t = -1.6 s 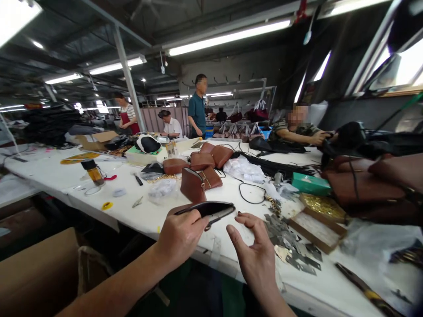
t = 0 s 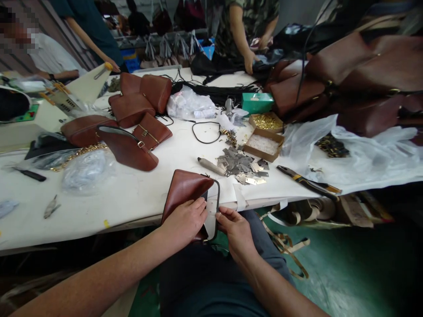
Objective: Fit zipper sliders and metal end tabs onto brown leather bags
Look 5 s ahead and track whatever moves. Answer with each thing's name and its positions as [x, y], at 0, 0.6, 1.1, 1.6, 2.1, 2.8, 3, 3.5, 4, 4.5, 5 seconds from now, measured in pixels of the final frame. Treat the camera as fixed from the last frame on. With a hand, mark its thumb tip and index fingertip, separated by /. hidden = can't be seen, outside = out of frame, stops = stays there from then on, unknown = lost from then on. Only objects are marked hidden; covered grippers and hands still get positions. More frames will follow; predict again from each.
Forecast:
small metal backing plate: hidden hidden [261, 178] [247, 189] [211, 213] [208, 210] [208, 211] [206, 212] [206, 214] [207, 214] [210, 216]
grey-handled hand tool: [210, 166] [210, 166] [210, 166] [210, 166] [210, 166] [210, 166] [210, 166] [222, 169] [213, 203] [208, 212] [222, 227]
left hand: [203, 218]/[208, 212] [205, 237]/[212, 219] [204, 246]/[213, 219] [198, 250]/[211, 220] [200, 247]/[208, 219] [199, 246]/[210, 218] [199, 245]/[211, 219] [198, 244]/[209, 222] [199, 243]/[209, 220] [198, 244]/[210, 221] [202, 248]/[210, 220]
right hand: [215, 214]/[219, 210] [227, 214]/[228, 212] [259, 183]/[259, 182] [245, 190]/[247, 186] [212, 213]/[215, 210] [214, 210]/[214, 208] [215, 179]/[215, 172] [221, 156]/[213, 157] [211, 179]/[217, 193] [203, 198]/[212, 210] [213, 228]/[217, 233]

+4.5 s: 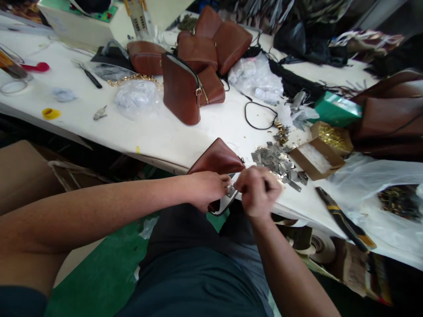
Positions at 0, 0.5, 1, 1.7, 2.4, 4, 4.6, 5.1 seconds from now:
brown leather bag: [217, 167] [217, 171] [250, 233] [251, 227] [250, 217] [253, 228] [248, 225] [246, 223]
small metal backing plate: [230, 189] [232, 192] hidden hidden hidden hidden [243, 208] [231, 206]
grey-handled hand tool: [241, 186] [234, 207] [238, 194] [252, 194] [254, 187] [235, 155] [241, 154] [241, 154]
left hand: [210, 208]/[229, 197] [212, 213]/[230, 196] [241, 207]/[238, 194] [236, 201]/[228, 210] [236, 194]/[231, 202] [247, 211]/[235, 208] [240, 206]/[237, 201] [234, 212]/[237, 205]
right hand: [253, 169]/[251, 185] [231, 204]/[229, 210] [264, 215]/[259, 214] [255, 176]/[250, 191] [277, 166]/[262, 178] [241, 145]/[241, 156] [319, 233]/[316, 231] [312, 231]/[305, 235]

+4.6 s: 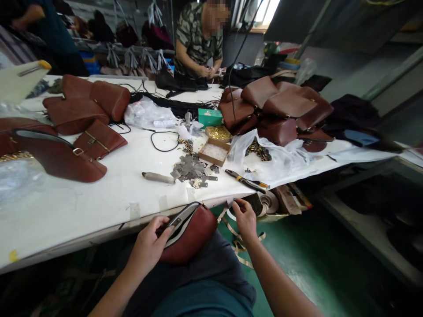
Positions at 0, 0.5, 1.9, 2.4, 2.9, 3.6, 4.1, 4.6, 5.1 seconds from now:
brown leather bag: [187, 234] [186, 234] [157, 261] [167, 258] [169, 257] [180, 259] [249, 158] outside hidden
brown leather bag: [59, 158] [59, 158] [59, 158] [59, 158] [59, 158] [59, 158] [59, 158] [59, 158] [49, 152]
small metal backing plate: [176, 223] [166, 230] hidden hidden hidden hidden hidden hidden hidden
white tape strip: [229, 210] [232, 214] [184, 227] [232, 226] [249, 236] [231, 204] [230, 208] stops
left hand: [171, 225]/[170, 221] [170, 233]/[173, 223] [164, 233]/[166, 231] [173, 231]/[168, 233] [169, 226]/[165, 231] [176, 243]/[168, 249] unknown
right hand: [234, 200]/[236, 199] [231, 202]/[233, 207] [173, 231]/[172, 233] [176, 229]/[181, 232] [185, 270]/[187, 271] [241, 199]/[236, 208] unknown

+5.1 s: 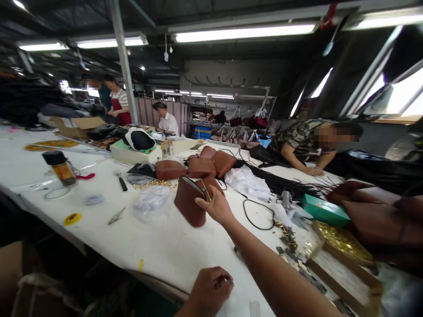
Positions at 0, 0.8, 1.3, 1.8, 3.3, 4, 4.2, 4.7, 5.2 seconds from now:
brown leather bag: [191, 201] [210, 257] [209, 242] [206, 240] stops
gold metal clasp: hidden hidden hidden [289, 291] outside outside outside outside outside
left hand: [231, 283]/[234, 286] [202, 243]/[202, 231] [199, 229]/[198, 210] [257, 299]/[250, 274] outside outside/[253, 301] outside/[256, 302] outside/[259, 309] outside
right hand: [199, 200]/[208, 188] [223, 301]/[221, 268] [298, 254]/[291, 245] [300, 311]/[289, 269] outside outside outside outside outside

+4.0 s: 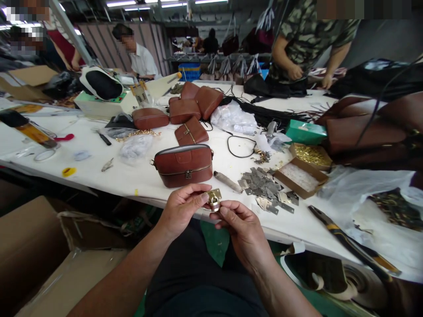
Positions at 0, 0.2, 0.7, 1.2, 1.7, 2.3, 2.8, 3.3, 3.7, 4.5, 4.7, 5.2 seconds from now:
gold metal clasp: [214, 199] [216, 199] [217, 201] [218, 215] [227, 207] [218, 203] [198, 185] [190, 158] [188, 158] [186, 159] [186, 159] [183, 157]
left hand: [208, 195]/[210, 189] [211, 195]/[213, 189] [213, 198]/[215, 193] [216, 208]/[220, 197] [222, 213]/[221, 194] [215, 206]/[214, 202] [191, 188]/[191, 187] [175, 159]/[181, 147] [178, 159]/[185, 157] [177, 161]/[182, 161] stops
right hand: [222, 207]/[220, 205] [226, 206]/[225, 203] [222, 209]/[220, 204] [223, 219]/[220, 204] [228, 210]/[224, 204] [220, 205]/[220, 205] [199, 189]/[201, 190] [189, 162]/[191, 164] [187, 161]/[188, 164] [186, 161]/[188, 164] [185, 160]/[187, 162] [183, 157]/[186, 161]

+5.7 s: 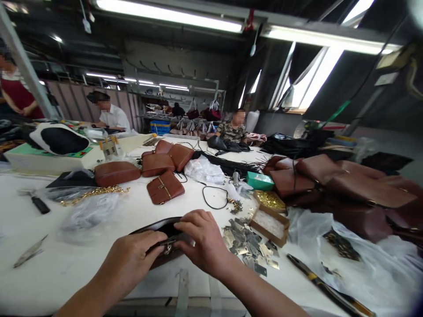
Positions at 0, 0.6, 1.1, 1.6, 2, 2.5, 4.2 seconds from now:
brown leather bag: [165, 240] [160, 314] outside outside [173, 311] outside [198, 310]
gold metal clasp: [168, 248] [169, 308] outside [183, 299] [187, 297] [194, 299] hidden
left hand: [159, 244]/[166, 243] [160, 302]/[171, 291] outside/[176, 311] [182, 308]/[187, 282] [185, 303]/[193, 274] [189, 306]/[195, 276] outside
right hand: [174, 243]/[174, 228] [178, 291]/[170, 278] [192, 299]/[188, 284] [188, 300]/[189, 307] [195, 295]/[195, 307] [200, 296]/[199, 313] outside

